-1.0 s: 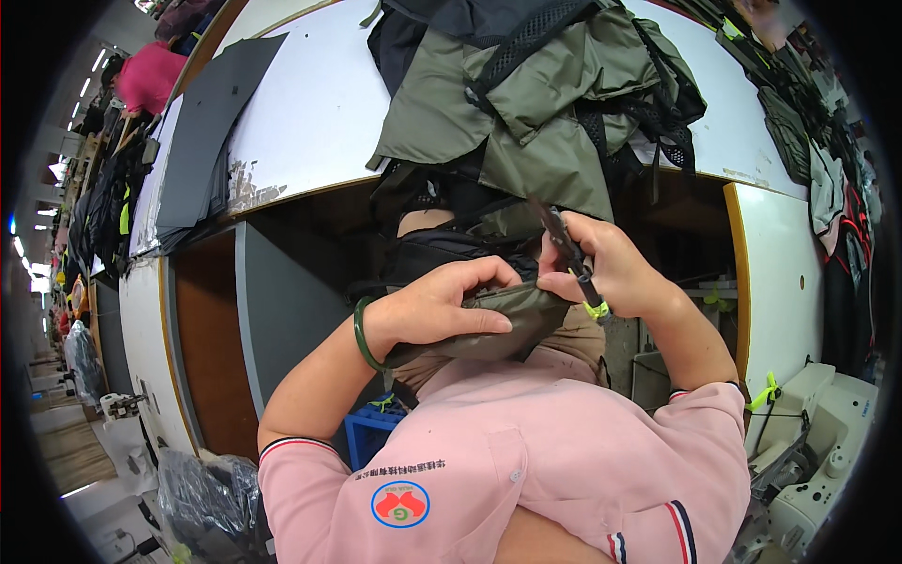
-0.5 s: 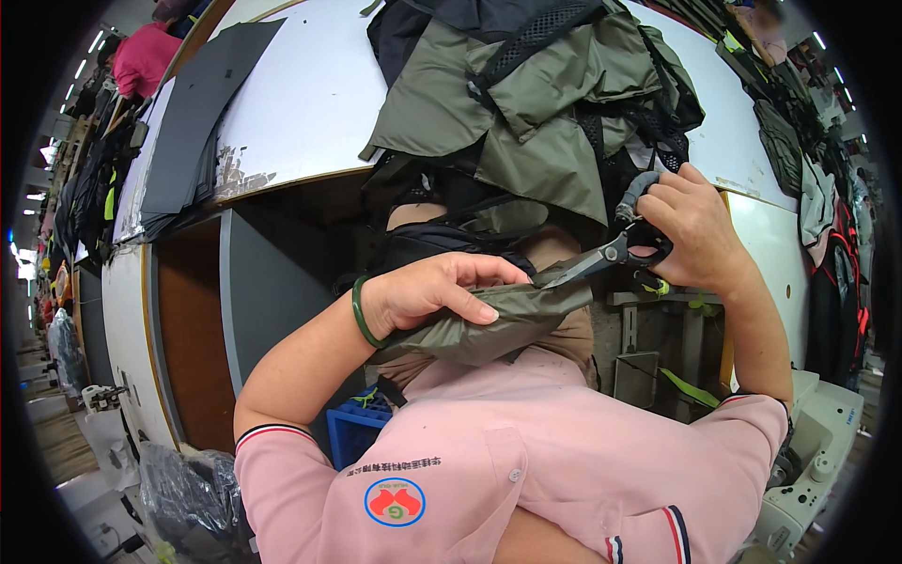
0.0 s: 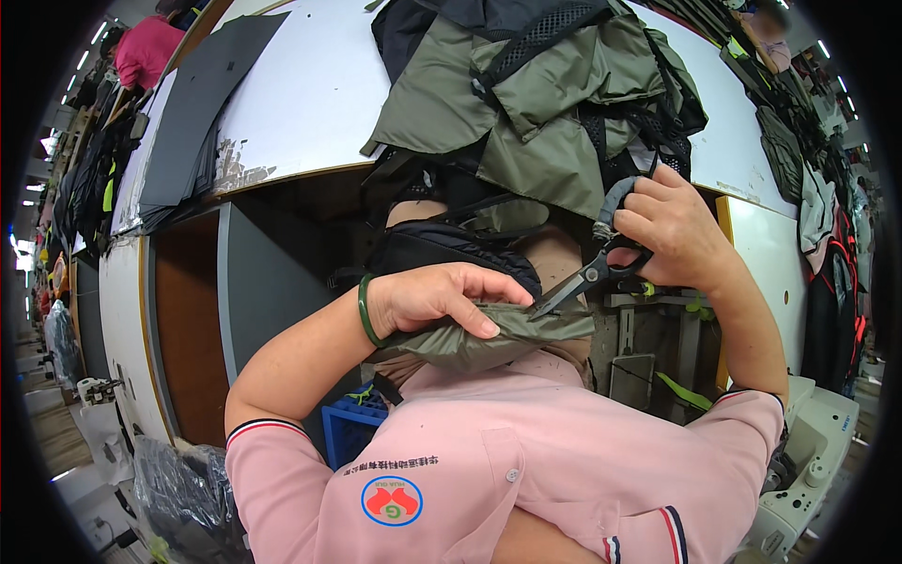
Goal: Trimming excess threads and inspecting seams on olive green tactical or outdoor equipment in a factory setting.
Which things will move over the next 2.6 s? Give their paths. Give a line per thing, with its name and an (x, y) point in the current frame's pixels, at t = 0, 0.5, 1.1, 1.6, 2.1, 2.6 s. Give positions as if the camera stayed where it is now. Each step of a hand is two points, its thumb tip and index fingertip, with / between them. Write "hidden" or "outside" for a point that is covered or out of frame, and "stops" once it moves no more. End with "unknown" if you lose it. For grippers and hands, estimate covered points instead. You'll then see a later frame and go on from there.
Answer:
black-handled scissors: (595, 272) (598, 270) (573, 267) (567, 290) (566, 297) (564, 301)
left hand: (492, 337)/(530, 310) (492, 337)/(530, 311) (494, 335)/(498, 306) (495, 341)/(481, 326) (500, 343)/(484, 327) (500, 347)/(486, 332)
right hand: (623, 257)/(637, 234) (625, 249)/(643, 233) (557, 314)/(566, 288) (585, 324)/(604, 281) (597, 327)/(616, 281) (594, 325)/(614, 285)

